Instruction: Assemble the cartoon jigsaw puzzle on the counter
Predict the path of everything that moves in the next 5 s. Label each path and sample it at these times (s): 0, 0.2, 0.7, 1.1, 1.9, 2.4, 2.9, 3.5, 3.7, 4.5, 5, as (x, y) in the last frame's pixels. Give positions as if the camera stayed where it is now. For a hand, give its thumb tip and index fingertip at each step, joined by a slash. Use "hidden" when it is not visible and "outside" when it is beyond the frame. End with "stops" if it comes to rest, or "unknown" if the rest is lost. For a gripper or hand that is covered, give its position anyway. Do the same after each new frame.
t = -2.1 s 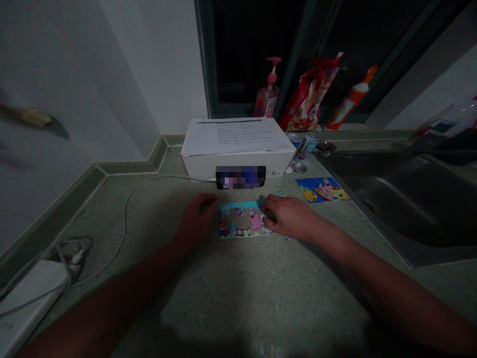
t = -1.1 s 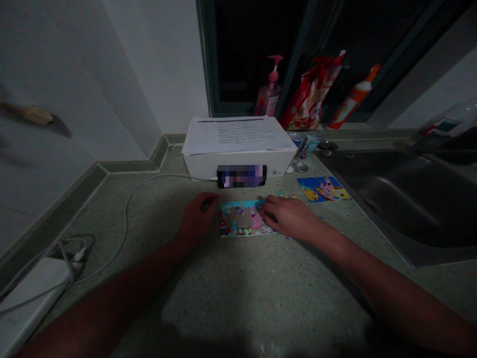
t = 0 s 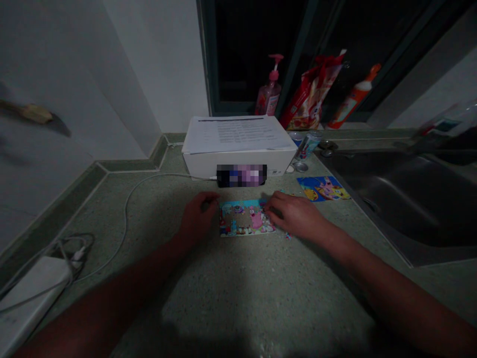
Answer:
small pale blue puzzle piece: hidden hidden hidden hidden (324, 231) (324, 231) (324, 231) (322, 228) (322, 227) (306, 230) (296, 227)
right hand: (268, 211)/(267, 211) (265, 215)/(262, 213) (265, 215)/(263, 214) (268, 212)/(268, 214) (305, 200)/(301, 203) (329, 226)/(326, 228) (326, 230)/(329, 231) (326, 230)/(328, 230) (326, 230)/(326, 231) (311, 229)/(313, 228) (302, 228)/(302, 228)

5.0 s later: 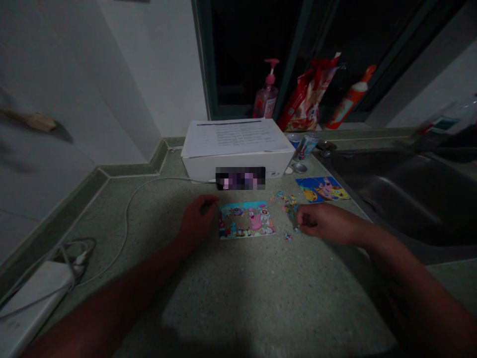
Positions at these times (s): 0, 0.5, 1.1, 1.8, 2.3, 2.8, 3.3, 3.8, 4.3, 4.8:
small pale blue puzzle piece: (296, 229) (288, 226) (264, 223) (265, 223) (264, 222) (265, 220) stops
right hand: (301, 229)/(302, 229) (291, 224)/(290, 226) (263, 218)/(261, 221) (264, 218)/(262, 222) (265, 219)/(259, 220) (268, 214)/(267, 219) (300, 202)/(297, 205) (295, 204)/(291, 206) (286, 208)/(286, 207) (285, 212)/(286, 211)

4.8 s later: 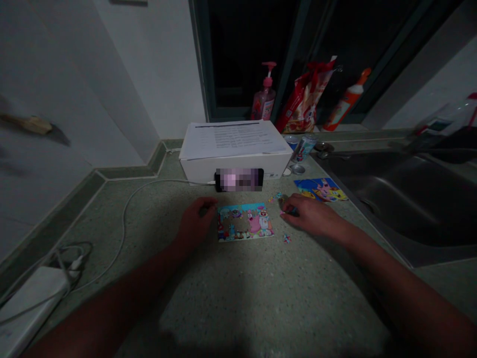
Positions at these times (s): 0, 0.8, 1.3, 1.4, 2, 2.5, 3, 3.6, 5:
right hand: (284, 213)/(284, 213) (293, 194)/(283, 191) (288, 201)/(282, 199) (288, 201)/(281, 199) (286, 203)/(282, 205) (286, 203)/(280, 203) (296, 197)/(289, 196) (315, 199)/(308, 202) (319, 221)/(318, 220)

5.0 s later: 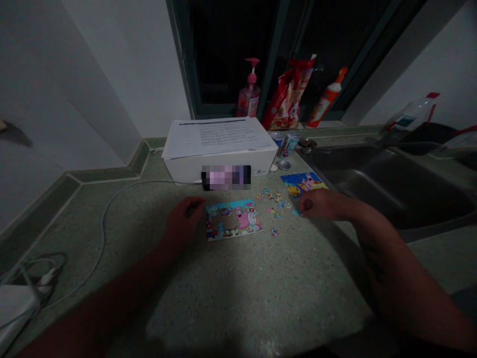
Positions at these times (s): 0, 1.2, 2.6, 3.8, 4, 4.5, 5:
small turquoise puzzle piece: (303, 213) (290, 220) stops
right hand: (305, 214)/(303, 213) (291, 221)/(286, 221) (296, 214)/(293, 216) (280, 201)/(273, 202) (280, 202)/(271, 202) (281, 202)/(271, 202) (283, 202)/(275, 204)

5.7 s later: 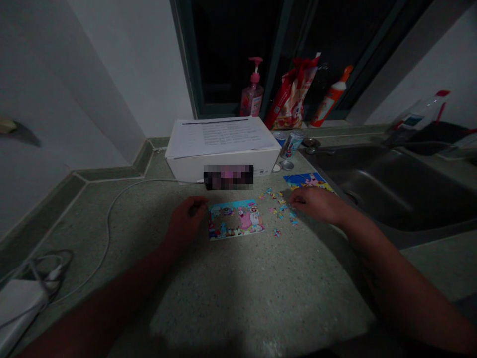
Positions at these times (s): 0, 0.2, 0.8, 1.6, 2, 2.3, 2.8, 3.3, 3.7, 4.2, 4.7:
left hand: (204, 206)/(207, 203) (204, 206)/(207, 203) (204, 206)/(207, 203) (205, 206)/(207, 203) (205, 206)/(207, 203) (205, 206)/(207, 203) (204, 205)/(206, 202) (203, 202)/(205, 209) (205, 204)/(203, 216) stops
right hand: (294, 204)/(290, 207) (292, 204)/(289, 208) (295, 205)/(291, 208) (297, 204)/(293, 208) (296, 204)/(293, 208) (297, 204)/(294, 207) (297, 202)/(295, 206) (296, 201)/(293, 206) (297, 203)/(293, 207) (283, 197)/(274, 196) (266, 199)/(260, 196)

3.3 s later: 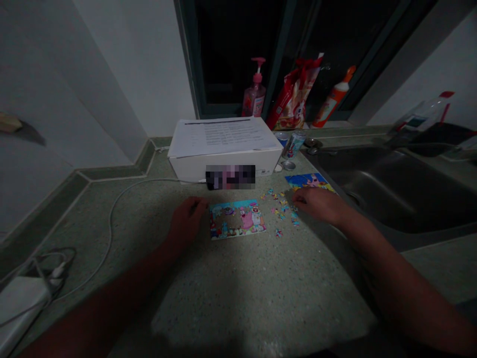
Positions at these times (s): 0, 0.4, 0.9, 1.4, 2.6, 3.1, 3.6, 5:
right hand: (297, 201)/(294, 206) (298, 204)/(294, 207) (284, 198)/(275, 196) (267, 199)/(261, 196) (288, 190)/(279, 188) (291, 194)/(279, 192) (300, 202)/(293, 203) (304, 217)/(299, 222)

